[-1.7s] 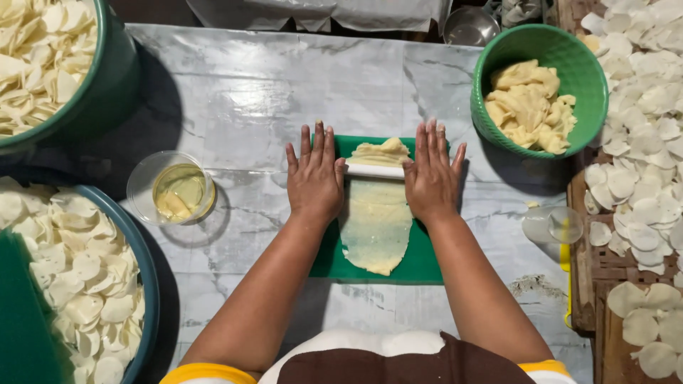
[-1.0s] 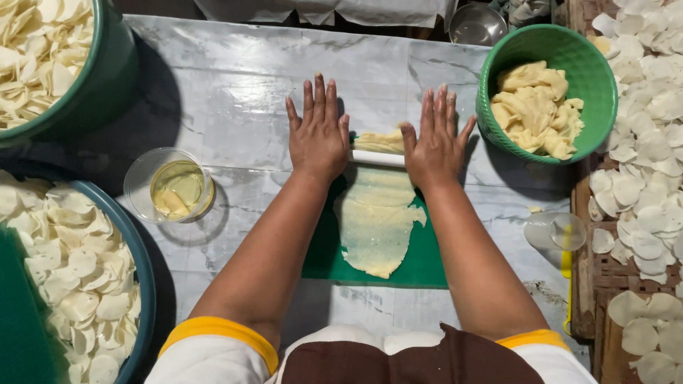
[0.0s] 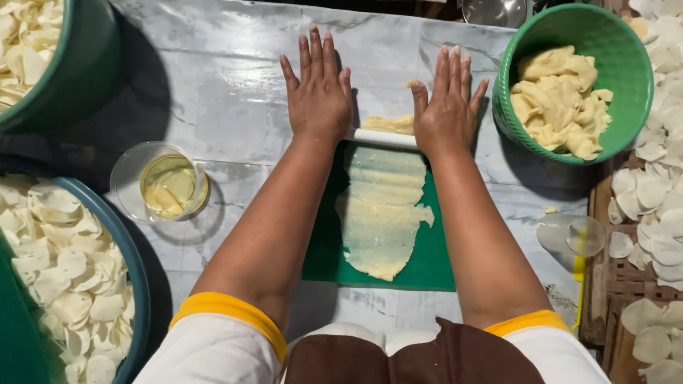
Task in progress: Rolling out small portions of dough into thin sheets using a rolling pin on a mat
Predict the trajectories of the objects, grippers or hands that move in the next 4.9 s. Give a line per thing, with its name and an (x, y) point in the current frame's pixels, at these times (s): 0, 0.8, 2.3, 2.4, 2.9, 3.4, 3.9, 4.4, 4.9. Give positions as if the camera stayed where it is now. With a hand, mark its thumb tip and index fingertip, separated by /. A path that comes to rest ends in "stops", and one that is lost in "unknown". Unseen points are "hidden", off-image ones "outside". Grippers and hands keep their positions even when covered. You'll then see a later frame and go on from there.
white rolling pin: (383, 139) (384, 189) (375, 256) (373, 260) (393, 258) (381, 214) (374, 238) (378, 250) (373, 252)
left hand: (344, 71)/(326, 35) (348, 125)/(324, 85) (350, 238)/(333, 197) (348, 262)/(343, 227) (344, 280)/(348, 254) (316, 248)/(320, 229) (313, 255)/(317, 239) (345, 232)/(338, 195) (342, 222)/(331, 183)
right hand: (416, 82)/(444, 50) (429, 144)/(448, 112) (404, 240)/(417, 206) (406, 251)/(418, 217) (387, 284)/(390, 276) (397, 253)/(404, 248) (440, 248)/(431, 235) (419, 237)/(431, 207) (406, 247)/(422, 217)

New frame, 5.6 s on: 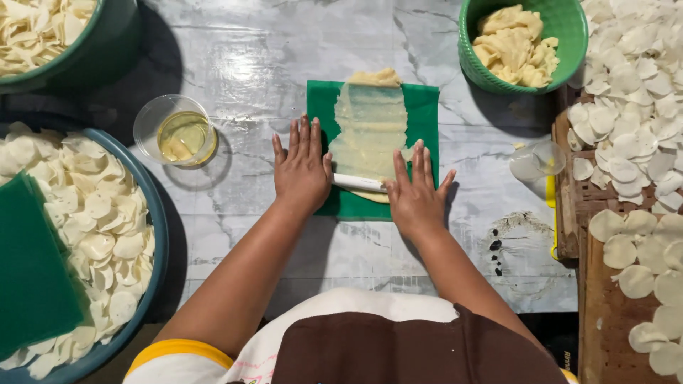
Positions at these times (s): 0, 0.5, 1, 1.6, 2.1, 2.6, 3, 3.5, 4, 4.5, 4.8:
white rolling pin: (360, 183) (361, 200) (368, 214) (372, 148) (385, 147) (383, 156) (386, 170) (376, 169) (377, 170) (388, 121) (393, 133)
lump of yellow dough: hidden hidden hidden hidden hidden (556, 43) (520, 15) (329, 111) (341, 109) (332, 104) (332, 104)
left hand: (331, 155)/(316, 121) (336, 175)/(320, 139) (311, 215)/(331, 197) (346, 104)/(334, 76) (346, 100)/(324, 67) (339, 124)/(322, 88) (341, 158)/(320, 119) (321, 181)/(323, 164) (322, 177)/(334, 162) (303, 121)/(298, 91) (314, 156)/(312, 134)
right hand: (389, 182)/(397, 152) (389, 197)/(400, 164) (418, 227)/(405, 205) (397, 122)/(409, 90) (506, 79)/(523, 62) (551, 58)/(553, 63) (516, 38)/(525, 22) (342, 125)/(340, 112) (365, 129)/(362, 111) (416, 164)/(420, 146) (408, 180)/(417, 168)

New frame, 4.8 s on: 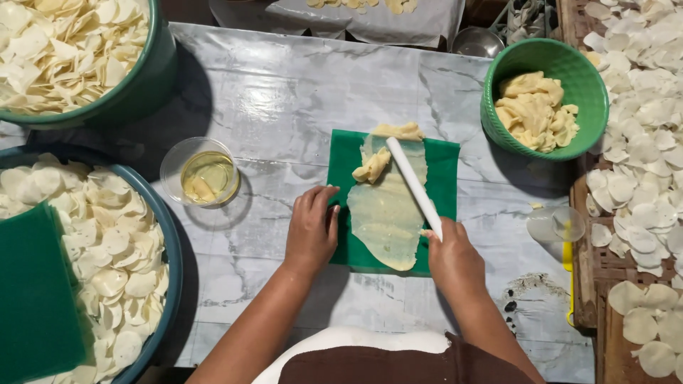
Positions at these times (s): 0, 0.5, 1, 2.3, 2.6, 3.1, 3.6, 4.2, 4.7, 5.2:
white rolling pin: (415, 188) (386, 159) (376, 156) (360, 146) (358, 156) (356, 158) (350, 146) (354, 174) stops
left hand: (337, 208)/(337, 187) (329, 218)/(330, 203) (350, 140)/(346, 111) (340, 111)/(323, 82) (338, 133)/(321, 105) (335, 125)/(319, 95) (327, 109)/(314, 76) (331, 150)/(321, 119) (330, 161)/(320, 129) (331, 147)/(319, 117)
right hand: (428, 235)/(436, 224) (401, 203)/(408, 189) (401, 176)/(395, 154) (380, 140)/(397, 102) (392, 167)/(382, 150) (374, 158)/(389, 122) (371, 133)/(384, 99) (392, 188)/(383, 168) (376, 197)/(386, 162) (389, 184)/(380, 168)

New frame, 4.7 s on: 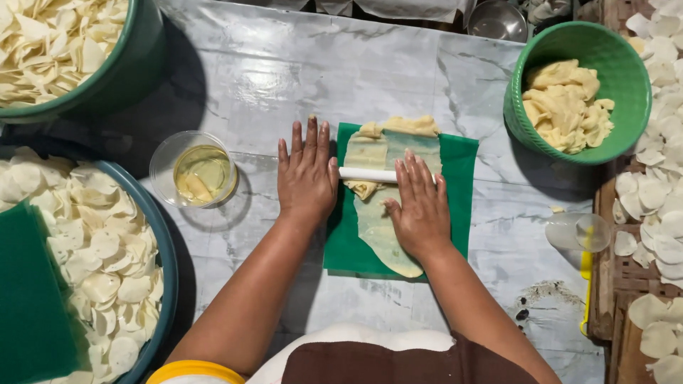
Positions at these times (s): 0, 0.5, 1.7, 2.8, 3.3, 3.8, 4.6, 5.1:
white rolling pin: (359, 174) (359, 168) (349, 172) (352, 183) (355, 200) stops
left hand: (335, 159)/(324, 123) (337, 144)/(323, 109) (336, 141)/(322, 107) (337, 147)/(322, 112) (336, 183)/(326, 148) (334, 184)/(325, 147) (326, 184)/(313, 154) (322, 202)/(329, 187)
right hand: (384, 199)/(397, 162) (399, 183)/(389, 166) (382, 171)/(396, 136) (385, 165)/(398, 132) (384, 208)/(393, 173) (382, 209)/(392, 174) (396, 214)/(387, 197) (400, 212)/(403, 196)

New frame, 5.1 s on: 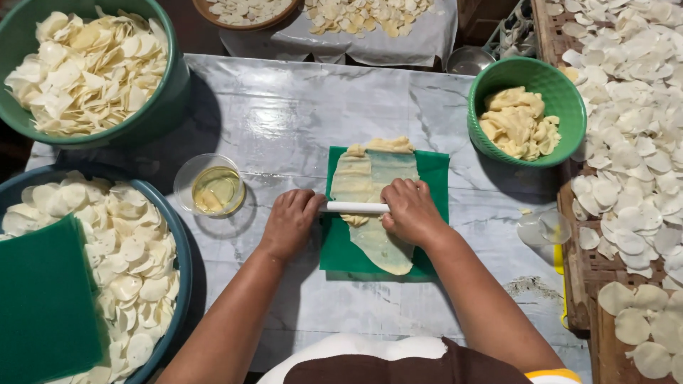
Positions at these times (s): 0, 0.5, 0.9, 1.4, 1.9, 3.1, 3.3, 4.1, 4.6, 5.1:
white rolling pin: (350, 207) (351, 205) (358, 189) (361, 190) (357, 212) (392, 235) (401, 221) (385, 225) (382, 199) (380, 214)
left hand: (318, 210)/(323, 196) (320, 204)/(323, 193) (326, 198)/(330, 180) (340, 170)/(330, 142) (325, 255)/(323, 228) (347, 232)/(325, 203) (346, 219)/(325, 190) (336, 213)/(327, 184) (334, 160)/(319, 134) (340, 169)/(321, 143)
right hand: (387, 219)/(388, 204) (386, 221)/(387, 207) (402, 201)/(389, 182) (387, 182)/(391, 154) (405, 217)/(394, 204) (392, 242)/(386, 227) (404, 228)/(395, 215) (376, 237)/(384, 203) (384, 170)/(398, 143) (394, 181)/(404, 155)

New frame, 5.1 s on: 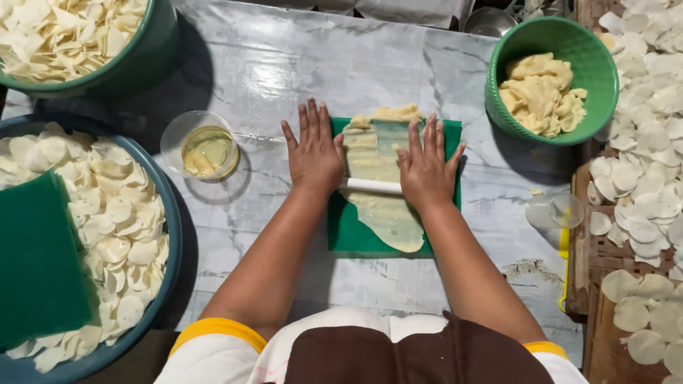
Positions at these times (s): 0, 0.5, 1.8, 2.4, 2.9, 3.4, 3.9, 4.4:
white rolling pin: (382, 187) (376, 221) (363, 148) (383, 135) stops
small dough scrap: hidden (392, 114) (392, 114) (389, 117) (414, 126) (340, 216) (340, 219) (330, 207)
left hand: (342, 135)/(323, 106) (335, 217)/(324, 186) (334, 127)/(324, 97) (340, 90)/(325, 60) (344, 89)/(324, 60) (339, 121)/(332, 109) (320, 130)/(334, 117) (320, 127)/(333, 116)
right hand: (400, 152)/(412, 124) (397, 235)/(397, 212) (371, 145)/(386, 108) (398, 121)/(395, 114) (419, 140)/(426, 130) (354, 220)/(357, 212) (354, 202)/(340, 202) (333, 199)/(336, 199)

